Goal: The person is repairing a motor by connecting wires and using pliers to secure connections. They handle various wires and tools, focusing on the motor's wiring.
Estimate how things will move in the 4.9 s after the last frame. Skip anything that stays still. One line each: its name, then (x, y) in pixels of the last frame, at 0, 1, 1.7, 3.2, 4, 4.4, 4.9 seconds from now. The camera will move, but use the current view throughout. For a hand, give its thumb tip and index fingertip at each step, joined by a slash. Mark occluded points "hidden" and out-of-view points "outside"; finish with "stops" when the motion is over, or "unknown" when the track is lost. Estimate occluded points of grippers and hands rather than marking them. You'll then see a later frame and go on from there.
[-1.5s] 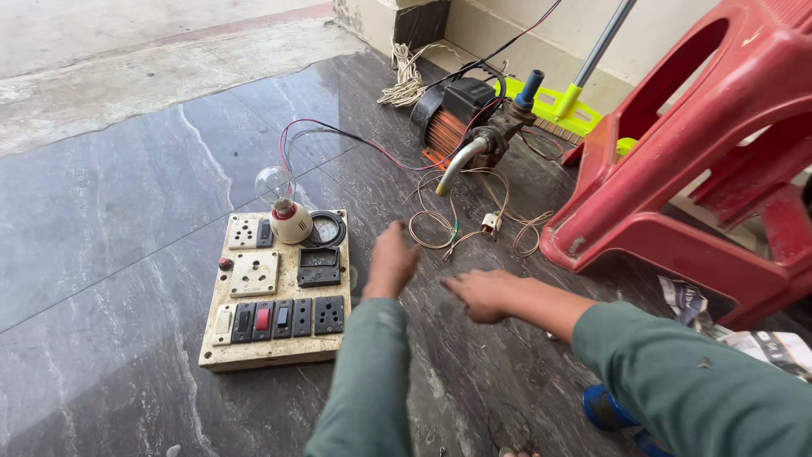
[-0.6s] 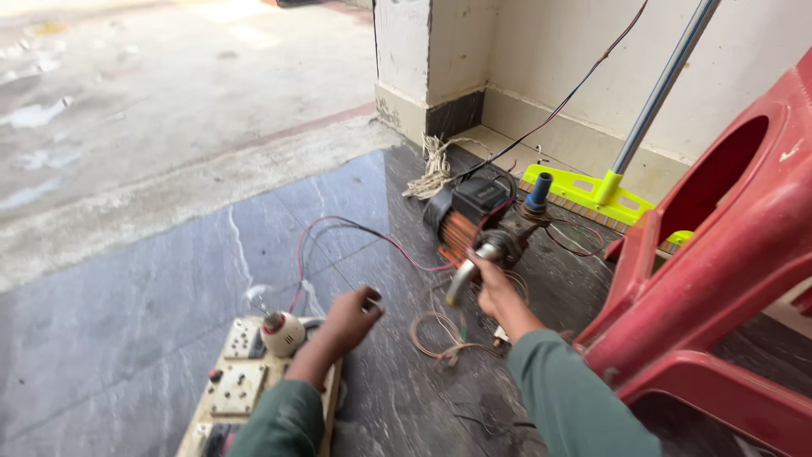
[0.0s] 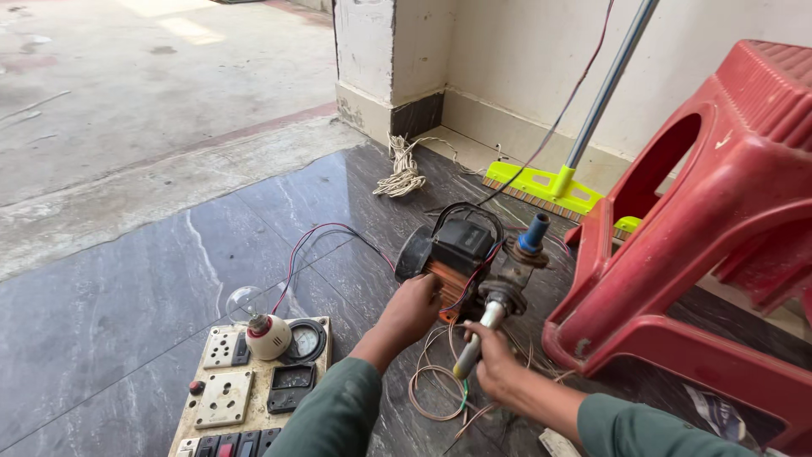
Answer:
black and orange pump motor: (464, 264) (485, 305) (483, 307) (474, 313) (464, 340) (453, 342) (449, 347)
long red and black cable: (488, 199) (488, 199) (543, 248) (510, 254) stops
left hand: (441, 295)/(438, 287) (482, 337)/(461, 315) (495, 351)/(471, 334) (440, 271)/(420, 261) (430, 368)/(399, 344) (426, 307)/(413, 315) (433, 250)/(440, 247)
right hand: (464, 316)/(469, 324) (504, 366)/(493, 344) (565, 254)/(560, 255) (504, 273)/(516, 254) (489, 281)/(470, 268) (517, 319)/(503, 312) (445, 314)/(476, 264)

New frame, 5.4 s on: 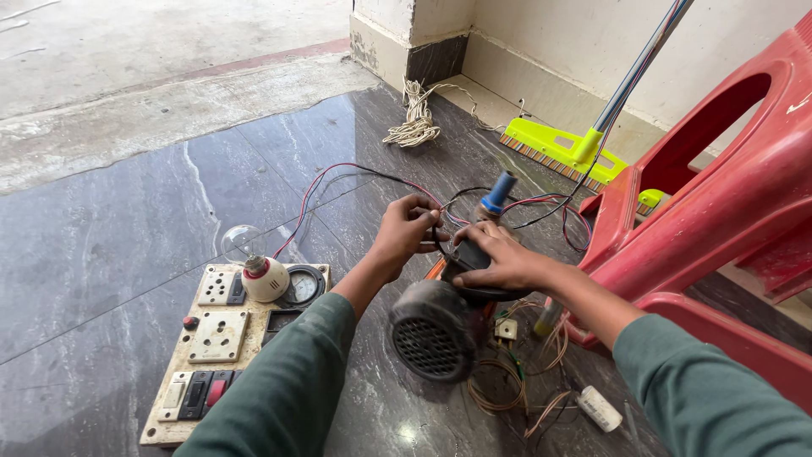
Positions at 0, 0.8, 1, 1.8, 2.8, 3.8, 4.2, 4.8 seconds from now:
black and orange pump motor: (457, 302) (465, 323) stops
left hand: (436, 212)/(438, 213) (439, 232)/(441, 232) (441, 230)/(446, 222) (439, 218)/(439, 223) (433, 222)/(443, 221) (430, 236)/(432, 239) (423, 238)/(423, 238) (428, 240)/(430, 243)
right hand: (461, 286)/(457, 242) (458, 219)/(450, 218) (460, 220)/(452, 223) (453, 221)/(442, 226) (449, 225)/(450, 221) (446, 233)/(442, 237) (444, 241)/(438, 233) (448, 245)/(445, 258)

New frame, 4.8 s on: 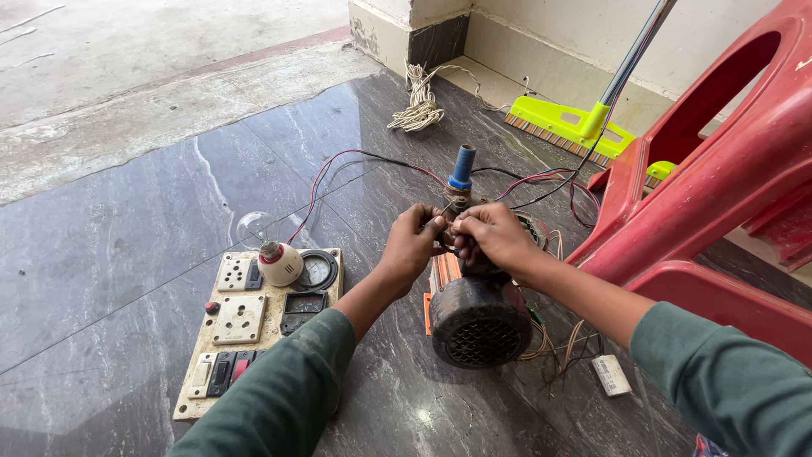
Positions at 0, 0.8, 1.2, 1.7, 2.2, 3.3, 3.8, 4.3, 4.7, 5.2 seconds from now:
left hand: (438, 216)/(440, 220) (442, 221)/(441, 224) (439, 221)/(438, 221) (442, 220)/(441, 220) (443, 221)/(449, 220) (449, 213)/(450, 222) (453, 188)/(447, 187) (483, 149)/(476, 162) (481, 200)/(476, 199) (488, 219)/(474, 191)
right hand: (458, 221)/(456, 234) (460, 228)/(456, 225) (459, 225)/(453, 226) (458, 224)/(452, 223) (459, 224)/(455, 226) (460, 215)/(457, 227) (491, 190)/(496, 183) (492, 125)/(492, 121) (482, 176)/(472, 179) (465, 172)/(484, 148)

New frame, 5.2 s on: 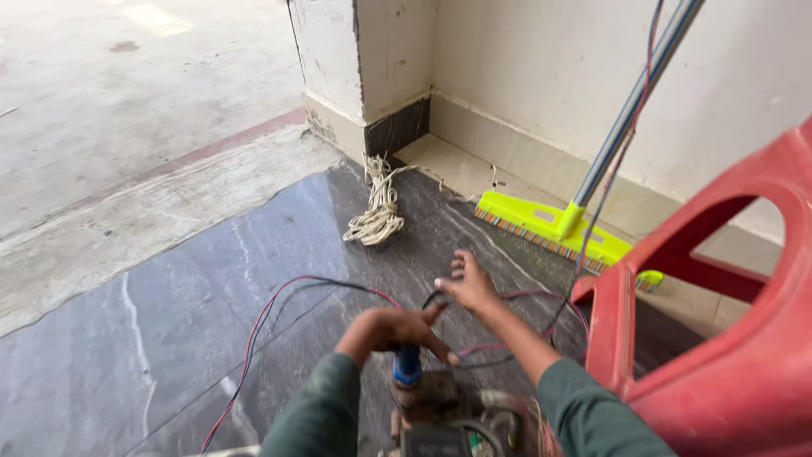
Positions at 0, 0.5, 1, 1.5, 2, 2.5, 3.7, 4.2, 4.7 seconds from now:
black and orange pump motor: (444, 429) (444, 429) (444, 429) (444, 429) (444, 429) (444, 429) (444, 429) (444, 429) outside
coil of white twisted wire: (377, 211) (377, 211) (377, 211) (387, 259) (328, 240) (346, 338) outside outside outside
left hand: (454, 363)/(442, 303) (443, 328)/(435, 326) (427, 220)/(388, 197) (410, 234)/(412, 237) (367, 192)/(353, 206) (463, 328)/(447, 309) outside (471, 441)/(461, 395) (432, 420)/(405, 373)
right hand: (431, 280)/(452, 247) (424, 312)/(443, 261) (428, 346)/(450, 293) (427, 340)/(451, 292) (437, 181)/(431, 192) (573, 255)/(586, 259) outside/(596, 450) (545, 431)/(523, 389) outside/(493, 450)

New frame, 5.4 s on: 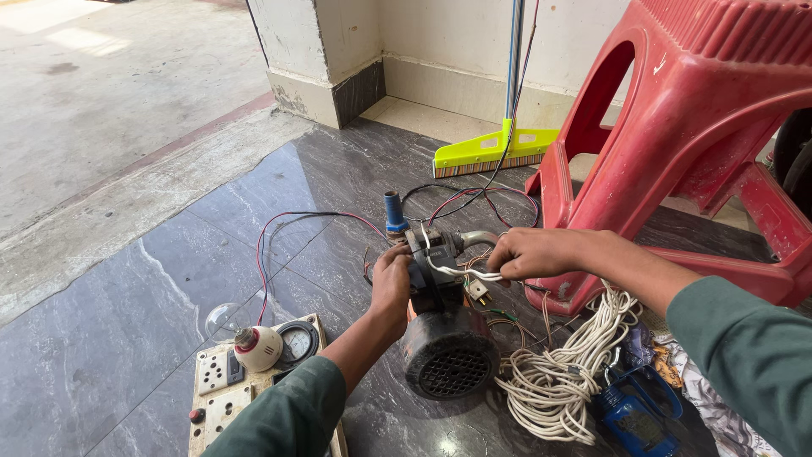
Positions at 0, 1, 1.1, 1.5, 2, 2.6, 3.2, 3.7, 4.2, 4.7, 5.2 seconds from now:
coil of white twisted wire: (565, 377) (561, 383) (558, 388) (563, 382) (562, 376) (558, 381) (565, 377) (557, 384) (553, 383) (549, 375) (541, 374)
left hand: (408, 260)/(416, 248) (442, 261)/(432, 245) (439, 263)/(431, 246) (450, 253)/(432, 243) (444, 249)/(442, 244) (438, 264)/(437, 247) (442, 258)/(426, 255) (406, 256)/(400, 252) (386, 256)/(370, 253) (380, 250)/(384, 253) (367, 213)/(341, 220)
right hand: (507, 280)/(507, 281) (497, 299)/(482, 270) (495, 290)/(480, 280) (498, 271)/(487, 260) (516, 248)/(501, 246) (493, 264)/(480, 262) (503, 249)/(492, 251) (476, 265)/(481, 263) (508, 287)/(509, 246) (517, 237)/(529, 247) (476, 237)/(488, 246)

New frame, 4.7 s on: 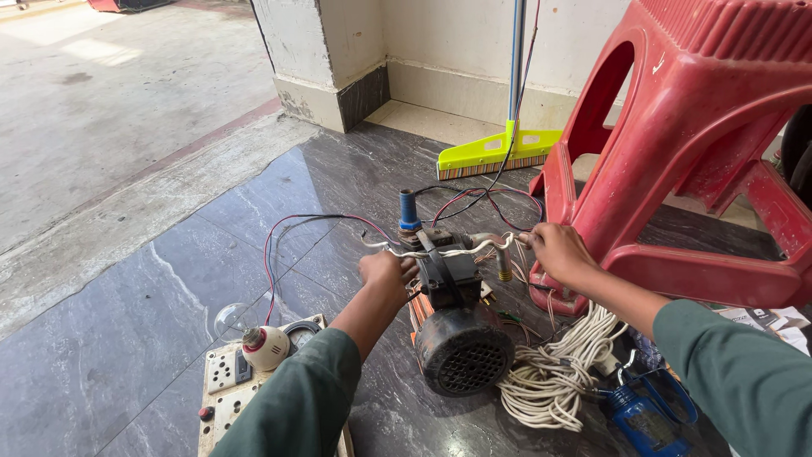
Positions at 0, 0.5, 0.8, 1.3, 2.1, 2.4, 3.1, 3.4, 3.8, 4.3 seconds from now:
coil of white twisted wire: (556, 374) (548, 373) (550, 369) (548, 375) (542, 373) (544, 371) (538, 375) (538, 377) (540, 378) (546, 372)
left hand: (386, 251)/(390, 254) (373, 214)/(347, 222) (399, 248)/(387, 253) (388, 218)/(376, 199) (481, 231)/(488, 214) (483, 208)/(490, 201) (462, 234)/(458, 241) (473, 237)/(458, 239) (449, 247)/(452, 238) (444, 268)/(444, 244)
right hand: (523, 237)/(534, 247) (481, 238)/(493, 246) (482, 251)/(474, 262) (498, 285)/(491, 297) (490, 249)/(492, 244) (495, 222)/(495, 188) (475, 203)/(478, 194) (486, 199)/(484, 196) (480, 219)/(471, 222) (469, 244)/(464, 241)

